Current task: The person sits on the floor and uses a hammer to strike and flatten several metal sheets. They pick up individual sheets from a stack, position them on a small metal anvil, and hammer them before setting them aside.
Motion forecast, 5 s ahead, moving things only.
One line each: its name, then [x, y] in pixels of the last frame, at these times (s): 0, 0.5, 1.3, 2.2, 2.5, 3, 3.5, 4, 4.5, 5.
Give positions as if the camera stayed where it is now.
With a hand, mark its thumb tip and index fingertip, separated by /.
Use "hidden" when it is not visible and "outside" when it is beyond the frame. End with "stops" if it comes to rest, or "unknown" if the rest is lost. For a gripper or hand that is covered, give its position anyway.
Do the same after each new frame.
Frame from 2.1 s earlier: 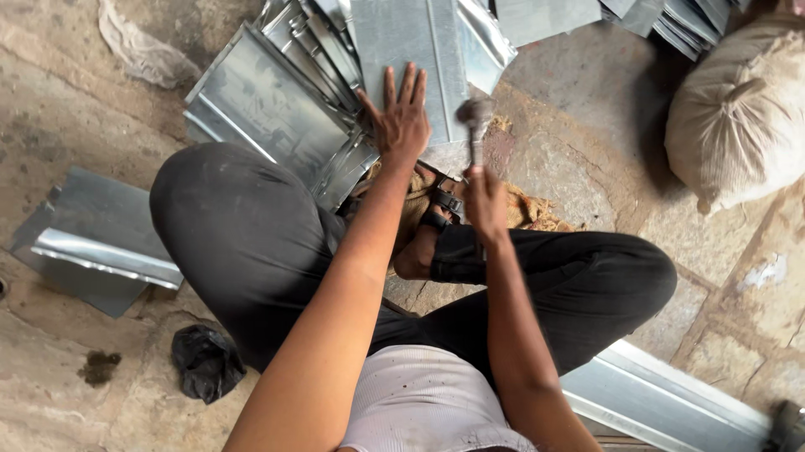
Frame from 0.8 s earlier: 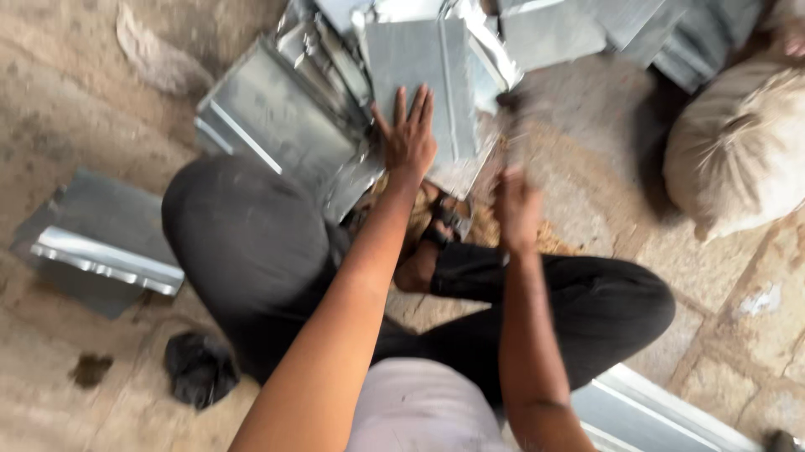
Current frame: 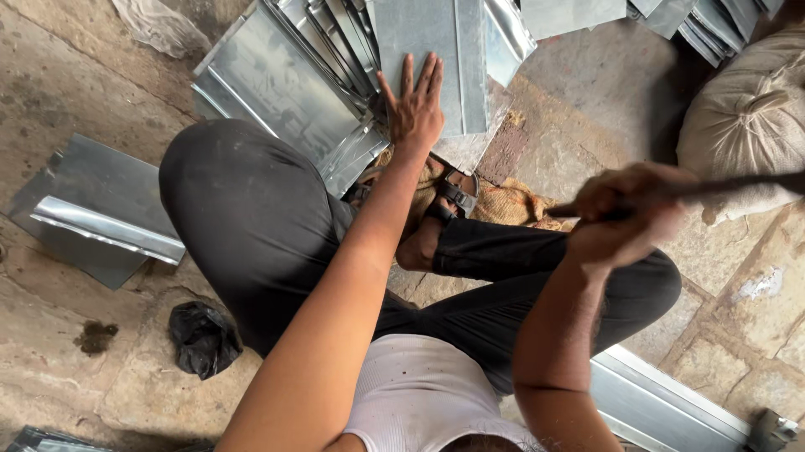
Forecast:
hammer: [717, 190] [644, 145] [606, 195] [575, 135] [484, 145] [494, 122] [484, 148] [506, 152] [508, 145] [491, 144]
ridged galvanized metal sheet: [431, 55] [429, 62] [430, 75] [433, 67] [431, 63] [428, 43] [426, 56] [414, 58] [407, 67] [419, 99]
left hand: [422, 100]/[438, 56] [423, 104]/[435, 62] [421, 105]/[435, 63] [423, 102]/[438, 60] [424, 98]/[438, 59] [423, 86]/[436, 42] [411, 91]/[429, 48] [422, 81]/[369, 34] [396, 99]/[347, 27] [414, 76]/[438, 21]
right hand: [659, 215]/[622, 187] [611, 181]/[581, 199] [543, 192]/[524, 197] [561, 167]/[535, 182] [495, 152]/[485, 173] [496, 138]/[488, 160] [484, 158]/[469, 180] [504, 162]/[485, 175] [505, 158]/[483, 173] [489, 158]/[472, 178]

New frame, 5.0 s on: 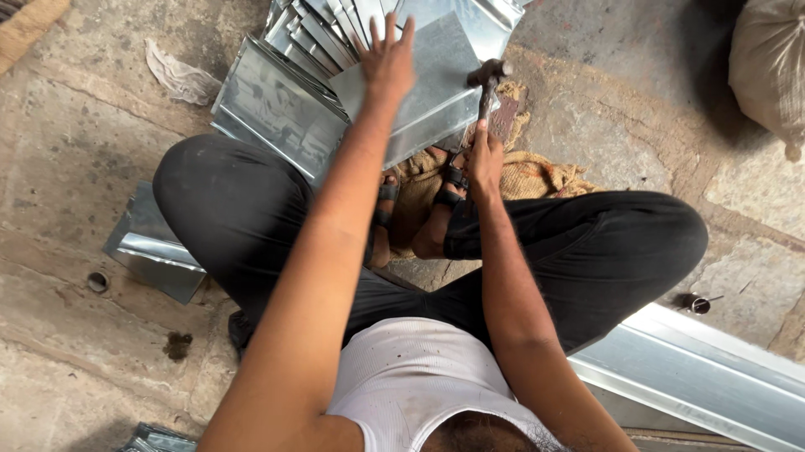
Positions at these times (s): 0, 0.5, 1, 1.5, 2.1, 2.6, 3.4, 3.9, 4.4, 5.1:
hammer: [484, 109] [494, 110] [492, 100] [473, 122] [486, 114] [489, 127] [512, 102] [479, 103] [462, 110] [491, 96]
ridged galvanized metal sheet: [410, 88] [397, 80] [399, 74] [395, 64] [397, 68] [396, 71] [392, 71] [387, 72] [389, 66] [390, 74]
left hand: [400, 69]/[406, 13] [426, 62]/[421, 28] [419, 66]/[412, 32] [417, 64]/[413, 31] [419, 66]/[414, 33] [416, 68]/[414, 34] [410, 62]/[406, 35] [410, 57]/[406, 24] [411, 57]/[407, 25] [412, 72]/[407, 42]
right hand: [485, 124]/[475, 147] [490, 125]/[478, 146] [486, 120]/[475, 139] [474, 135]/[469, 153] [492, 129]/[477, 146] [492, 134]/[490, 133] [515, 124]/[498, 153] [478, 126]/[464, 146] [463, 125]/[456, 141] [483, 123]/[473, 139]

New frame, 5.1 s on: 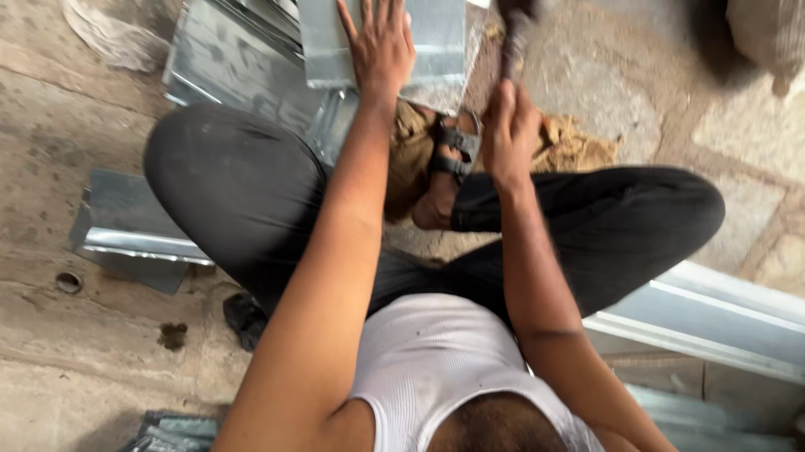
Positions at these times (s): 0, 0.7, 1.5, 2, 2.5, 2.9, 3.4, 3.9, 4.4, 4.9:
hammer: [512, 60] [498, 84] [503, 76] [513, 75] [544, 79] [514, 64] [724, 217] [644, 70] [606, 46] [595, 63]
ridged galvanized metal sheet: [382, 31] [382, 34] [406, 36] [414, 28] [425, 79] [415, 63] [409, 73] [409, 68] [409, 72] [413, 78]
left hand: [408, 27]/outside [404, 16]/outside [444, 104]/[440, 42] [388, 59]/[410, 47] [394, 1]/outside [437, 26]/outside [434, 44]/[440, 8] [436, 45]/[438, 4] [435, 39]/[436, 2] [443, 40]/[439, 5]
right hand: [503, 95]/[488, 111] [495, 105]/[482, 125] [503, 92]/[489, 121] [512, 95]/[495, 114] [538, 95]/[518, 117] [515, 86]/[497, 109] [649, 170]/[617, 121] [607, 101]/[568, 119] [589, 90]/[559, 109] [574, 92]/[545, 114]

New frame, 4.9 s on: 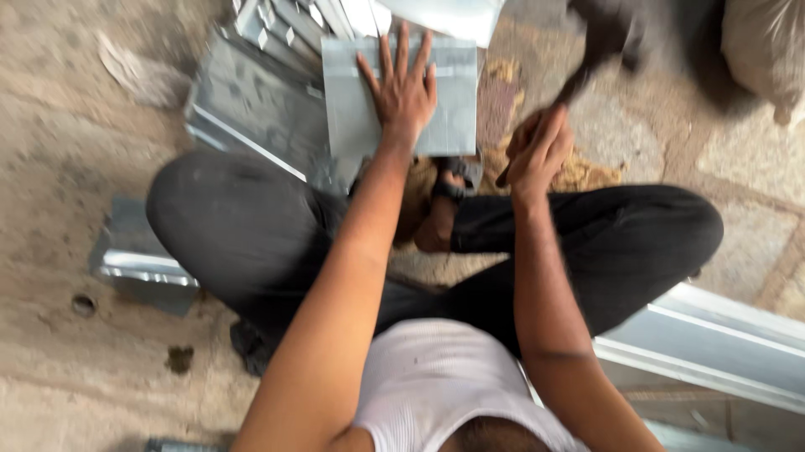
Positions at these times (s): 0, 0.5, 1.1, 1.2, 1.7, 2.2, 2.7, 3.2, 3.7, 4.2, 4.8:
hammer: [575, 85] [512, 78] [515, 81] [523, 87] [557, 84] [644, 152] [652, 43] [582, 70] [543, 83] [512, 61] [509, 51]
ridged galvanized metal sheet: [400, 98] [395, 75] [400, 81] [400, 85] [427, 109] [429, 107] [432, 102] [436, 110] [435, 99] [433, 102] [419, 84]
left hand: [428, 61]/[425, 27] [425, 44]/[422, 10] [432, 52]/[420, 13] [437, 52]/[422, 10] [438, 74]/[417, 40] [432, 70]/[421, 31] [436, 68]/[426, 29] [440, 73]/[428, 35] [438, 66]/[427, 25] [434, 66]/[422, 27] [431, 56]/[420, 15]
right hand: [555, 113]/[528, 134] [502, 102]/[493, 122] [511, 104]/[500, 127] [525, 105]/[509, 130] [554, 107]/[528, 133] [593, 165]/[568, 141] [595, 99]/[562, 105] [553, 105]/[531, 127] [530, 111]/[513, 131] [509, 72]/[502, 95] [513, 69]/[507, 97]

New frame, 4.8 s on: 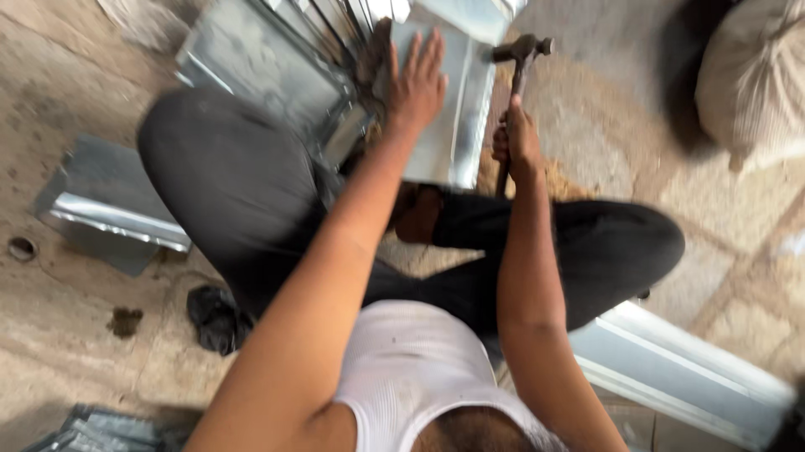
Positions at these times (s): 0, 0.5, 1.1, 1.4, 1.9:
hammer: [517, 90] [494, 116] [480, 125] [485, 121] [496, 125]
ridged galvanized metal sheet: [434, 105] [430, 116] outside stops
left hand: [446, 83]/[442, 45] [393, 103]/[363, 99] outside [475, 77]/[469, 50] outside
right hand: [519, 107]/[509, 131] [486, 121]/[491, 133] [467, 135]/[477, 151] [468, 132]/[483, 145] [485, 126]/[504, 135]

